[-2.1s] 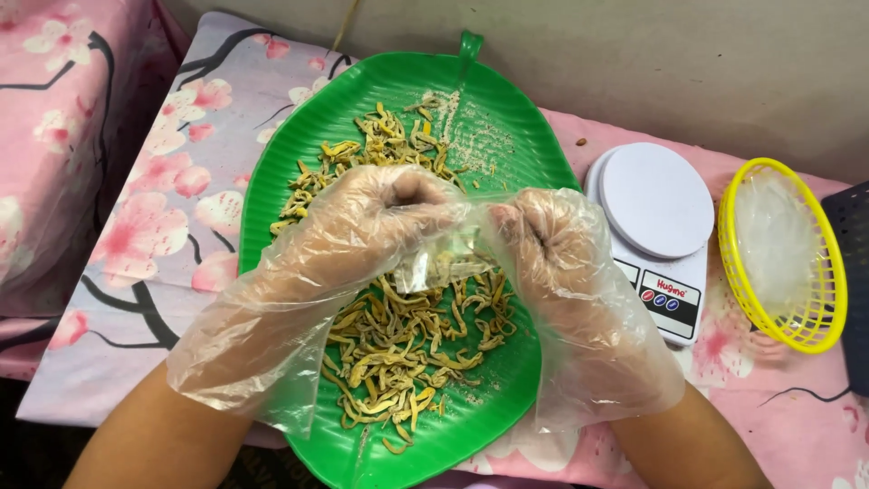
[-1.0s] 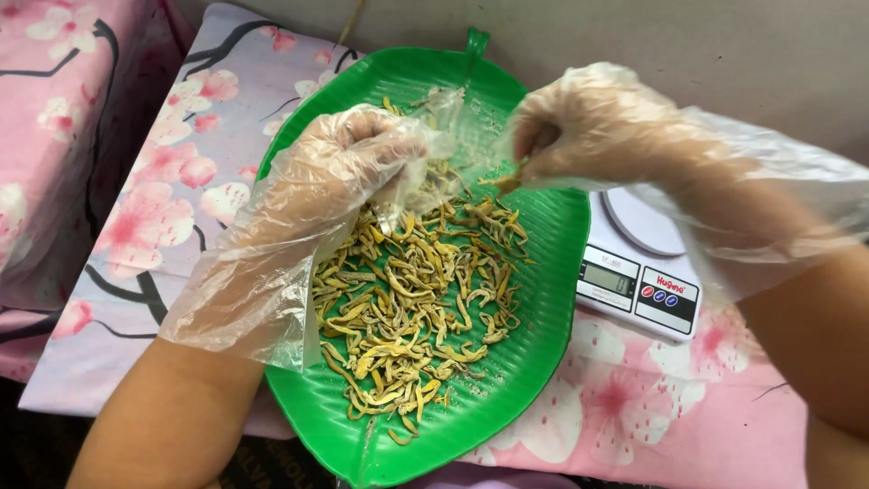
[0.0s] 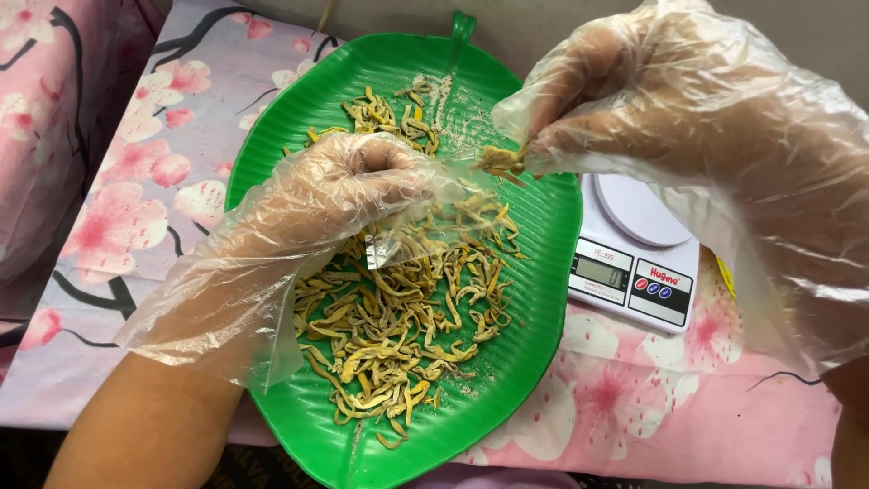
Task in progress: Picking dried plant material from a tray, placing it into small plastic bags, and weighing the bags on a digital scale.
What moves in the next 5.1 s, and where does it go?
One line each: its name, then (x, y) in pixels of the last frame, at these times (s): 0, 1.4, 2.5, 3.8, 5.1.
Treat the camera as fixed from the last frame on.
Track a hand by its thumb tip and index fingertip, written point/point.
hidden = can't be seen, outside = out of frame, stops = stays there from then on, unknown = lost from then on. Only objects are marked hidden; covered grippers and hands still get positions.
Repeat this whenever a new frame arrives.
small clear plastic bag: (432, 217) (430, 209) (415, 191) (398, 105) (459, 172)
pinch of dried yellow plant strips: (502, 162) hidden (434, 153) hidden hidden
left hand: (422, 189)/(419, 197) (416, 181)/(408, 192) (411, 162)/(409, 161) (411, 165)/(390, 130) (428, 231)/(427, 201)
right hand: (539, 156)/(529, 130) (533, 162)/(517, 146) (470, 136)/(458, 149) (479, 187)/(468, 158) (489, 135)/(489, 114)

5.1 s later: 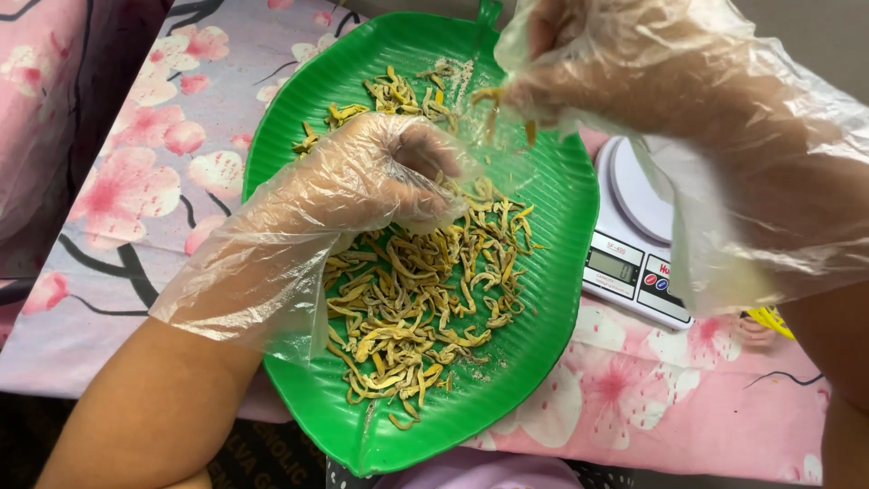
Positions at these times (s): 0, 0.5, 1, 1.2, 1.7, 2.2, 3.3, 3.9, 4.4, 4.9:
small clear plastic bag: (486, 152) (460, 132) (476, 126) (488, 140) (481, 128) (469, 106) (466, 119) (462, 112) (482, 127) (451, 100)
pinch of dried yellow plant strips: (497, 106) (467, 96) (481, 86) (492, 108) (522, 61) (501, 68) (465, 157) (462, 151) (472, 161) (465, 130)
pinch of dried yellow plant strips: hidden hidden hidden hidden hidden hidden hidden (533, 121) (516, 61) (443, 46)
left hand: (450, 210)/(451, 180) (453, 193)/(452, 155) (447, 196)/(463, 146) (448, 210)/(468, 164) (457, 206)/(466, 161) (454, 193)/(460, 138) (463, 165)/(455, 161) (444, 155)/(443, 136) (449, 167)/(457, 144) (440, 135)/(459, 106)
right hand: (524, 113)/(525, 92) (512, 90)/(508, 87) (536, 105)/(526, 62) (524, 115)/(507, 78) (558, 63)/(549, 68) (523, 74)/(538, 76) (522, 92)/(505, 86) (542, 134)/(542, 119) (537, 81)/(543, 77) (500, 47)/(480, 66)

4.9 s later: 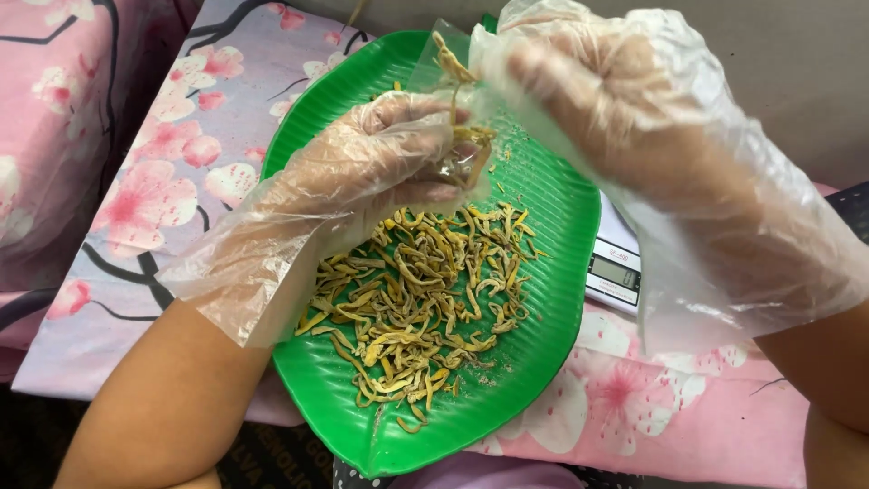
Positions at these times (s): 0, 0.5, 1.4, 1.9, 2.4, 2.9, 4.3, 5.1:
small clear plastic bag: (459, 115) (471, 202) (470, 195) (472, 199) (483, 197) (474, 195) (489, 188) (480, 194)
left hand: (449, 148)/(466, 120) (464, 210)/(498, 188) (475, 219)/(460, 200) (474, 207)/(484, 205) (474, 226)/(451, 212) (476, 201)/(462, 189) (461, 213)/(476, 173) (470, 192)/(481, 156)
right hand: (507, 66)/(487, 84) (491, 174)/(444, 166) (496, 198)/(481, 187) (485, 181)/(475, 170) (498, 168)/(528, 171) (504, 152)/(510, 147) (563, 139)/(556, 126) (513, 185)/(473, 160)

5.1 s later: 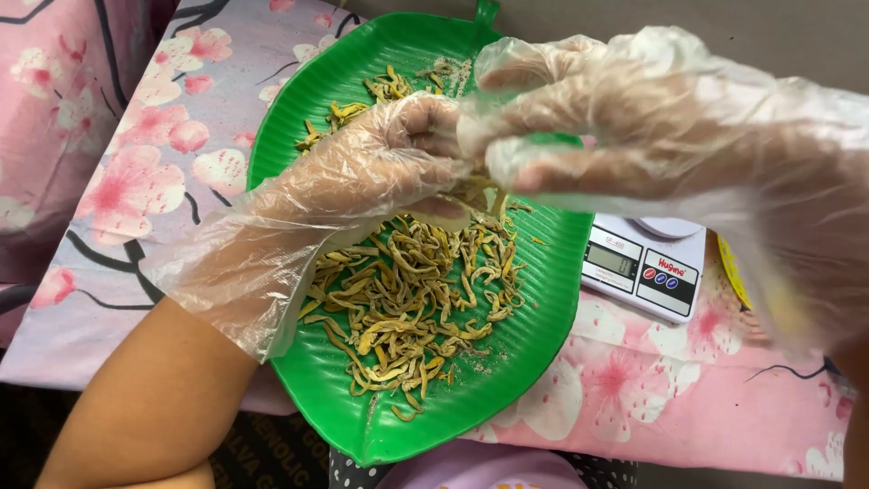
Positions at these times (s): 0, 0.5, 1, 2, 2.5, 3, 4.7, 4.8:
small clear plastic bag: (478, 177) (516, 119) (729, 170) (705, 195) (705, 195) (724, 167) (652, 232) (647, 224)
left hand: (468, 174)/(479, 138) (461, 182)/(476, 142) (464, 177)/(475, 149) (635, 229)/(636, 229) (653, 226)/(641, 227) (679, 217)/(648, 164) (693, 268)/(658, 248) (692, 269)/(654, 250)
right hand: (512, 163)/(470, 141) (566, 108)/(567, 107) (775, 163)/(819, 105) (803, 177)/(804, 175) (744, 145)/(759, 182) (755, 164)/(769, 152) (708, 242)/(688, 239) (664, 234)/(657, 226)

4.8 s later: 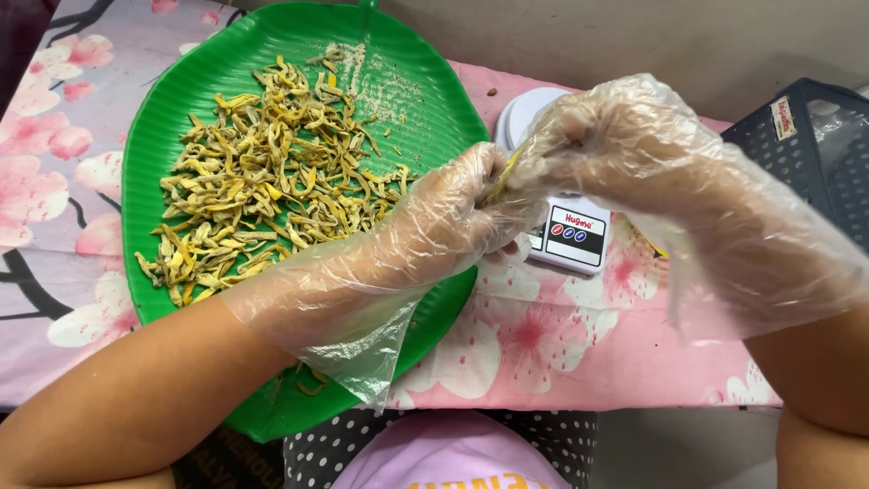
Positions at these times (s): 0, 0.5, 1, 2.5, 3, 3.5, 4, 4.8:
small clear plastic bag: (511, 177) (481, 191) (431, 211) (457, 184) (597, 113) (578, 143) (578, 143) (573, 149)
left hand: (542, 209)/(516, 199) (514, 220)/(483, 215) (444, 241)/(428, 235) (501, 205)/(473, 218) (476, 190)/(450, 211) (478, 229)/(457, 237) (500, 236)/(484, 245) (564, 182)/(549, 166)
right hand: (527, 183)/(523, 177) (491, 185)/(504, 182) (452, 98)/(462, 94) (508, 174)/(486, 151) (648, 106)/(639, 102) (656, 88)/(656, 85) (653, 104)/(650, 101) (617, 108)/(620, 120)

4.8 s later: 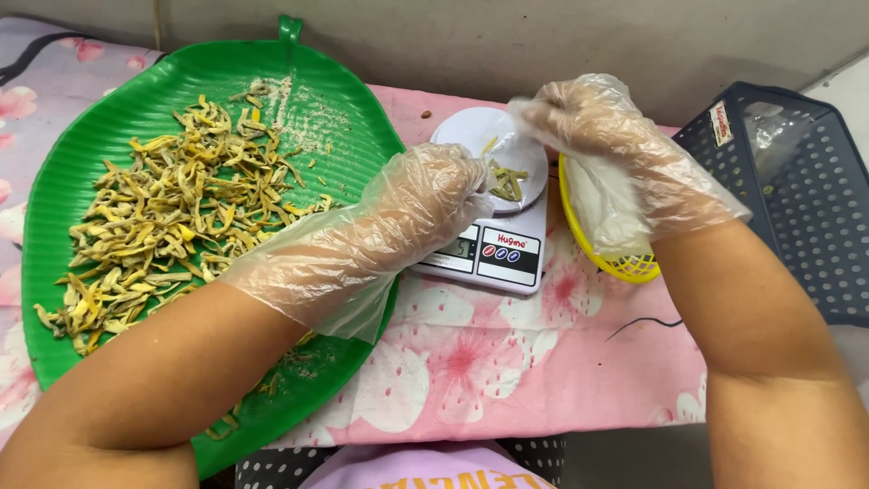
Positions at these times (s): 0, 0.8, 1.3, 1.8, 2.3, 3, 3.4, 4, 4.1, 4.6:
small clear plastic bag: (502, 170) (857, 153) (763, 185) (758, 177) (774, 149) (774, 149) (774, 149) hidden hidden hidden
small clear plastic bag: hidden hidden hidden hidden hidden (647, 203) (341, 231) (224, 248) (208, 252) outside
left hand: (487, 205)/(473, 189) (590, 292)/(580, 286) (596, 274)/(600, 265) (531, 298)/(540, 279) (534, 314)/(576, 273) (463, 298)/(501, 273) (354, 271)/(342, 200) (227, 276)/(213, 218) (226, 271)/(207, 212) outside
right hand: (544, 127)/(548, 138) outside (810, 184)/(796, 183) (800, 171)/(806, 150) (623, 172)/(580, 168) (645, 187)/(653, 191) (346, 214)/(352, 212) (194, 221)/(275, 246) (175, 220)/(264, 247) (156, 221)/(118, 173)

